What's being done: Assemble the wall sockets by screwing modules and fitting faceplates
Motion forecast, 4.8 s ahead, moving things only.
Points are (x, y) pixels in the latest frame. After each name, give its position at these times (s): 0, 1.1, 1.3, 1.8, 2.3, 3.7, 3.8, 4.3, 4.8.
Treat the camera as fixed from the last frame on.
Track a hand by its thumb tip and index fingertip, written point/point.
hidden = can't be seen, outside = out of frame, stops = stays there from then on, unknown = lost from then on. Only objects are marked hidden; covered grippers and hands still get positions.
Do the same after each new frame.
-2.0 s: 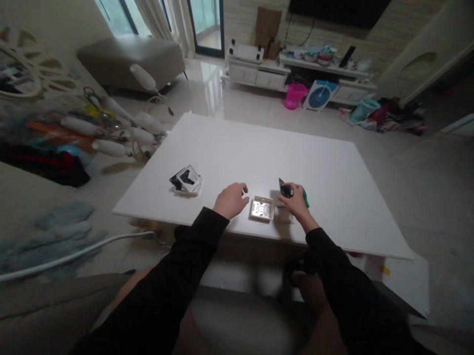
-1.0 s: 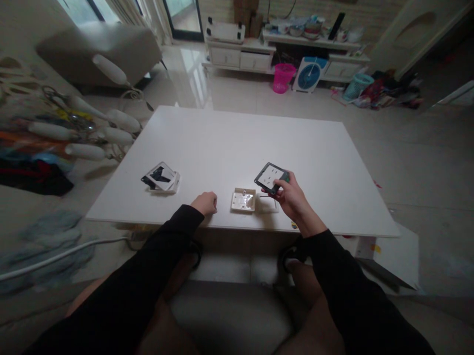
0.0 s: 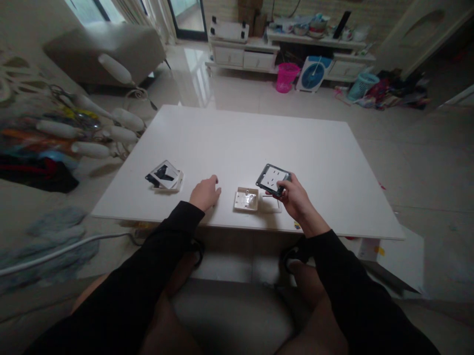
black and white socket module: (273, 180) (259, 184) (274, 175) (271, 178) (266, 179) (245, 202) stops
white square mounting box: (246, 200) (246, 200) (248, 199) (247, 204) (246, 210) (244, 213) stops
left hand: (219, 190)/(217, 185) (246, 185)/(248, 184) (242, 208)/(245, 202) (242, 216)/(239, 203) (238, 220)/(248, 196) unknown
right hand: (275, 183)/(281, 176) (259, 198)/(263, 173) (267, 187)/(280, 167) (267, 190)/(277, 167) (266, 193)/(280, 163) (249, 214)/(248, 192) (249, 214)/(248, 191) (251, 216)/(248, 194) (250, 216)/(250, 195)

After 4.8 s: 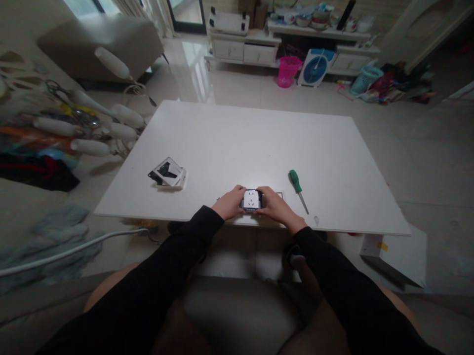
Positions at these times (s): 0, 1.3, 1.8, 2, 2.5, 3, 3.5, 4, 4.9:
green-handled screwdriver: (297, 187) (281, 173) (208, 159) (194, 153) (187, 149) (184, 148) (182, 148) (184, 148) (230, 155)
small metal screw: hidden (219, 201) (219, 201) (219, 201) (219, 201) hidden hidden hidden (262, 191)
left hand: (244, 212)/(248, 196) (236, 181)/(238, 183) (215, 157)/(216, 161) (201, 151)/(202, 155) (196, 147)/(198, 151) (192, 145)/(196, 150) (191, 145)/(194, 150) (193, 144)/(195, 150) (234, 157)/(234, 160)
right hand: (255, 213)/(255, 192) (286, 181)/(285, 178) (235, 183)/(234, 185) (232, 191)/(231, 192) (221, 193)/(220, 196) (219, 196)/(217, 198) (208, 207)/(206, 208) (218, 192)/(215, 191) (264, 192)/(262, 193)

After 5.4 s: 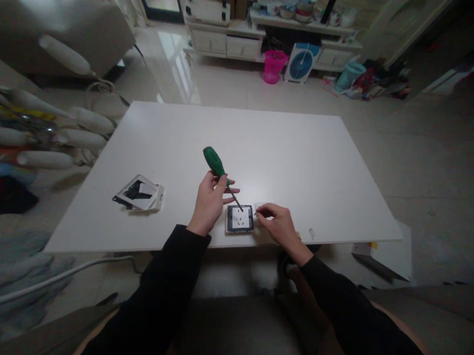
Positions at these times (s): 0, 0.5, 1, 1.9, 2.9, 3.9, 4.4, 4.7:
green-handled screwdriver: (220, 173) (222, 171) (221, 174) (221, 174) (222, 174) (234, 180) stops
left hand: (226, 174)/(227, 177) (229, 174)/(229, 176) (228, 177)/(228, 178) (228, 176)/(228, 178) (230, 177)/(229, 179) (240, 185)/(240, 184) stops
right hand: (258, 213)/(256, 216) (259, 213)/(256, 216) (254, 217)/(251, 219) (252, 220)/(250, 222) (253, 220)/(251, 218) (251, 220)/(249, 220) (251, 219)/(250, 220) (253, 225)/(248, 213)

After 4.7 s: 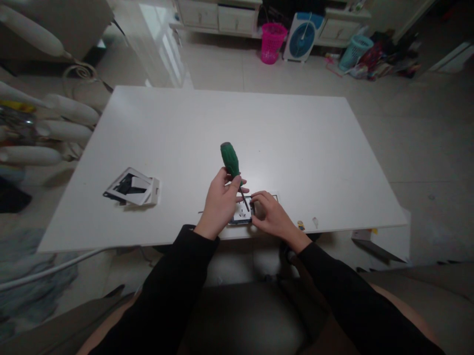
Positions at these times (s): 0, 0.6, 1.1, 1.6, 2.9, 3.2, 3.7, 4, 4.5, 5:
green-handled screwdriver: (233, 170) (245, 173) (249, 177) (262, 185) (253, 187) (247, 188) (253, 184) (245, 187) (249, 185) (256, 187)
left hand: (240, 176)/(240, 175) (250, 185)/(251, 180) (251, 189)/(254, 185) (260, 199)/(260, 197) (260, 198)/(257, 190) (253, 201)/(256, 181) (257, 197)/(254, 180) (258, 196)/(255, 178) (255, 199)/(256, 179) (259, 202)/(259, 181)
right hand: (255, 216)/(249, 204) (247, 222)/(244, 195) stops

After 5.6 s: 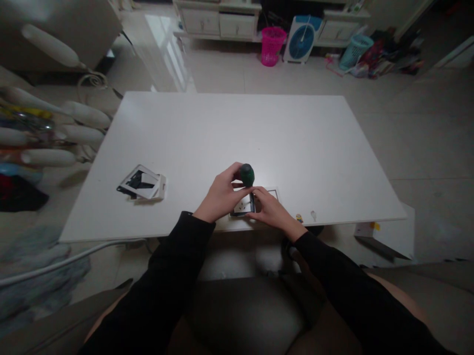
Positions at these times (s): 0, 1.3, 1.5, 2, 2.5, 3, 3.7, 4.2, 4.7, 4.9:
left hand: (255, 189)/(251, 176) (259, 190)/(250, 175) (255, 189)/(252, 170) (257, 192)/(252, 174) (259, 189)/(253, 172) (252, 187)/(249, 165) (249, 173)/(258, 161) (252, 180)/(263, 166) (254, 178)/(263, 173) (265, 183)/(261, 177)

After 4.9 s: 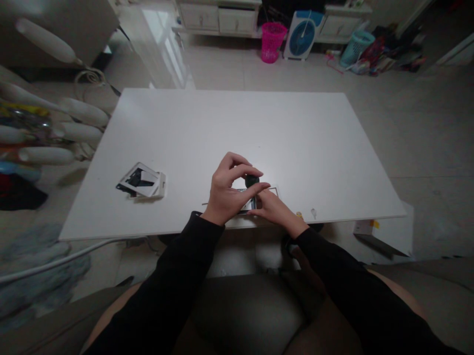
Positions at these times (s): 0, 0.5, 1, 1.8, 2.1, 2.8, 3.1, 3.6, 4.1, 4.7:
green-handled screwdriver: (252, 181) (252, 179) (252, 178) (254, 178) (253, 179) (251, 176) (234, 165) (193, 171) stops
left hand: (265, 180)/(262, 175) (262, 178)/(261, 169) (261, 180)/(261, 169) (258, 179)/(264, 170) (260, 181)/(262, 170) (257, 179)/(257, 165) (236, 157)/(227, 140) (196, 155)/(188, 142) (200, 165)/(194, 154) (197, 159)/(189, 148)

